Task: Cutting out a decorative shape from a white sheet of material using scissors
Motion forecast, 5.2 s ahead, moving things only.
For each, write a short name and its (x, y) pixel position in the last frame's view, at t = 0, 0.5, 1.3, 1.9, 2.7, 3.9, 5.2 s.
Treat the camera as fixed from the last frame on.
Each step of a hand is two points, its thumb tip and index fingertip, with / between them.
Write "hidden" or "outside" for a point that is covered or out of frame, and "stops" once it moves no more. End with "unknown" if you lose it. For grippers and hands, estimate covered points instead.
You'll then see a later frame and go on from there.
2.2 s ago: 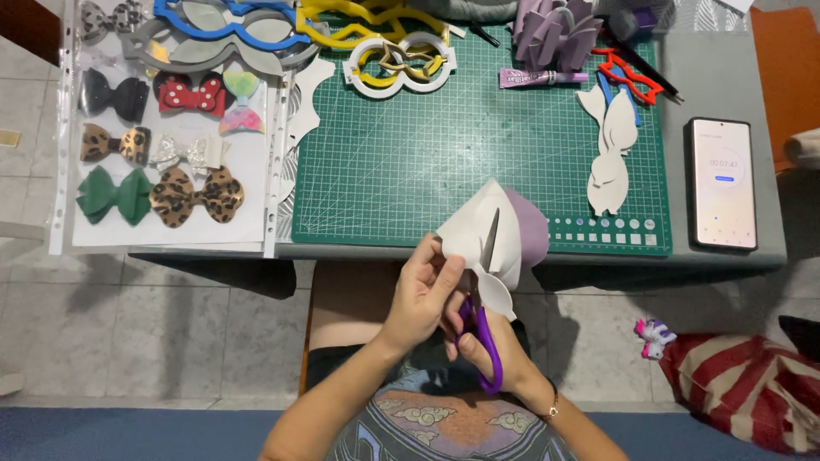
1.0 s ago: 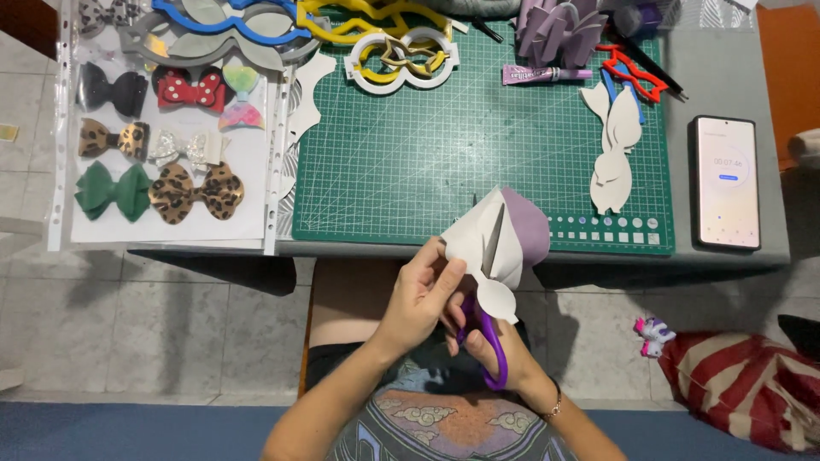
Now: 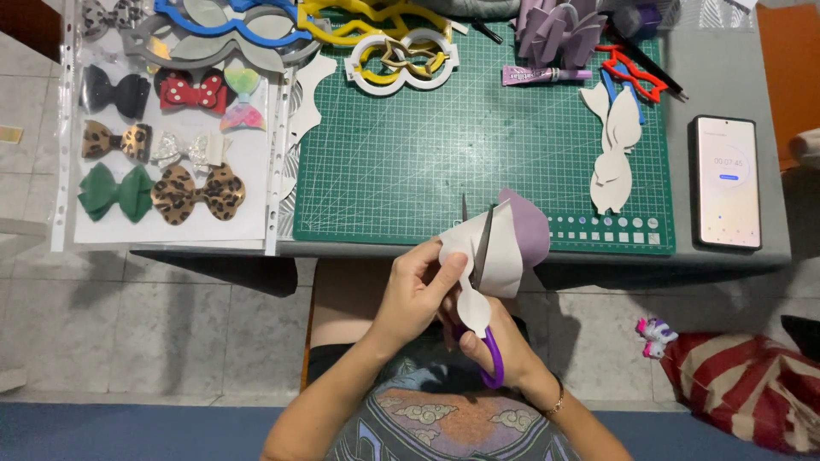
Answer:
purple-handled scissors: (478, 292) (477, 297) (481, 303) (483, 303) (486, 301) (497, 300) (477, 287)
left hand: (461, 256)/(454, 277) (456, 256)/(450, 280) (461, 265)/(458, 288) (467, 270)/(456, 291) (466, 269)/(453, 287) (471, 280)/(466, 288) (465, 255)/(463, 273)
right hand: (466, 336)/(452, 337) (464, 338)/(464, 348) (473, 348)/(479, 345) (475, 350)/(475, 339) (480, 354)/(487, 333) (488, 362)/(512, 338) (457, 331)/(461, 335)

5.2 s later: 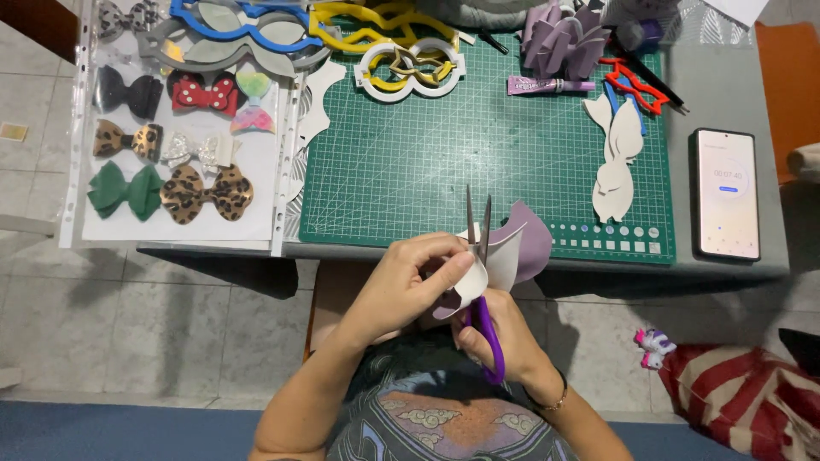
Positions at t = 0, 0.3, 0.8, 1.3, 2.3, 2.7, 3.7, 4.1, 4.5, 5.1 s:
purple-handled scissors: (482, 289) (481, 290) (479, 282) (494, 266) (433, 230) (400, 241) (551, 256) (562, 239) (466, 169) (584, 232)
white sheet with lilac backing: (511, 250) (511, 251) (507, 248) (497, 250) (436, 253) (411, 261) (480, 249) (472, 239) (480, 277) (482, 212)
white bow-shaped cutout: (466, 283) (466, 284) (449, 263) (443, 250) (422, 142) (535, 88) (633, 132) stops
left hand: (471, 257)/(468, 276) (471, 259)/(465, 277) (452, 238)/(460, 243) (456, 235)/(461, 235) (422, 132)/(417, 105) (547, 93)/(544, 37) (484, 239)/(476, 197) (451, 203)/(450, 202) (472, 320)/(472, 311) (476, 254)/(461, 236)
right hand: (462, 332)/(464, 337) (463, 331)/(462, 337) (455, 333)/(471, 316) (480, 321)/(500, 297) (411, 257)/(439, 249) (384, 257)/(403, 244) (502, 277)/(523, 275) (506, 267)/(529, 262) (460, 219)/(467, 191) (520, 253)/(550, 262)

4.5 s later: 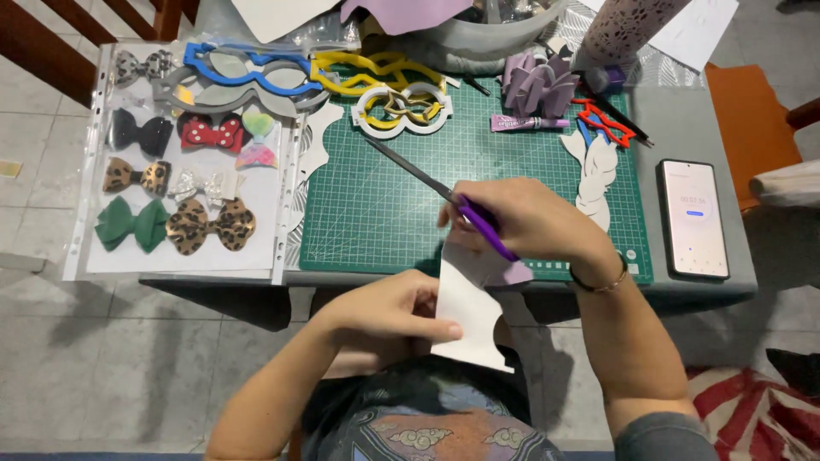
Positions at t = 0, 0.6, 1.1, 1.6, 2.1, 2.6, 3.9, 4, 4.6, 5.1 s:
purple-handled scissors: (455, 200) (563, 255) (515, 324) (490, 308) (493, 309) (493, 309) (502, 301) (502, 300) (502, 303) (507, 306)
white sheet with lilac backing: (470, 297) (470, 238) (467, 231) (470, 234) (472, 236) (472, 236) (458, 229) stops
left hand: (464, 338)/(464, 330) (466, 277)/(452, 261) (470, 271)/(455, 226) (467, 274)/(457, 242) (474, 278)/(461, 244) (474, 279)/(464, 242) (499, 274)/(455, 241) stops
right hand: (451, 244)/(456, 219) (506, 275)/(534, 283) (502, 365)/(502, 361) (475, 350)/(478, 329) (477, 352)/(485, 339) (476, 351)/(491, 344) (486, 343)/(471, 334) (486, 341)/(475, 335) (484, 341)/(480, 348) (492, 344)/(480, 340)

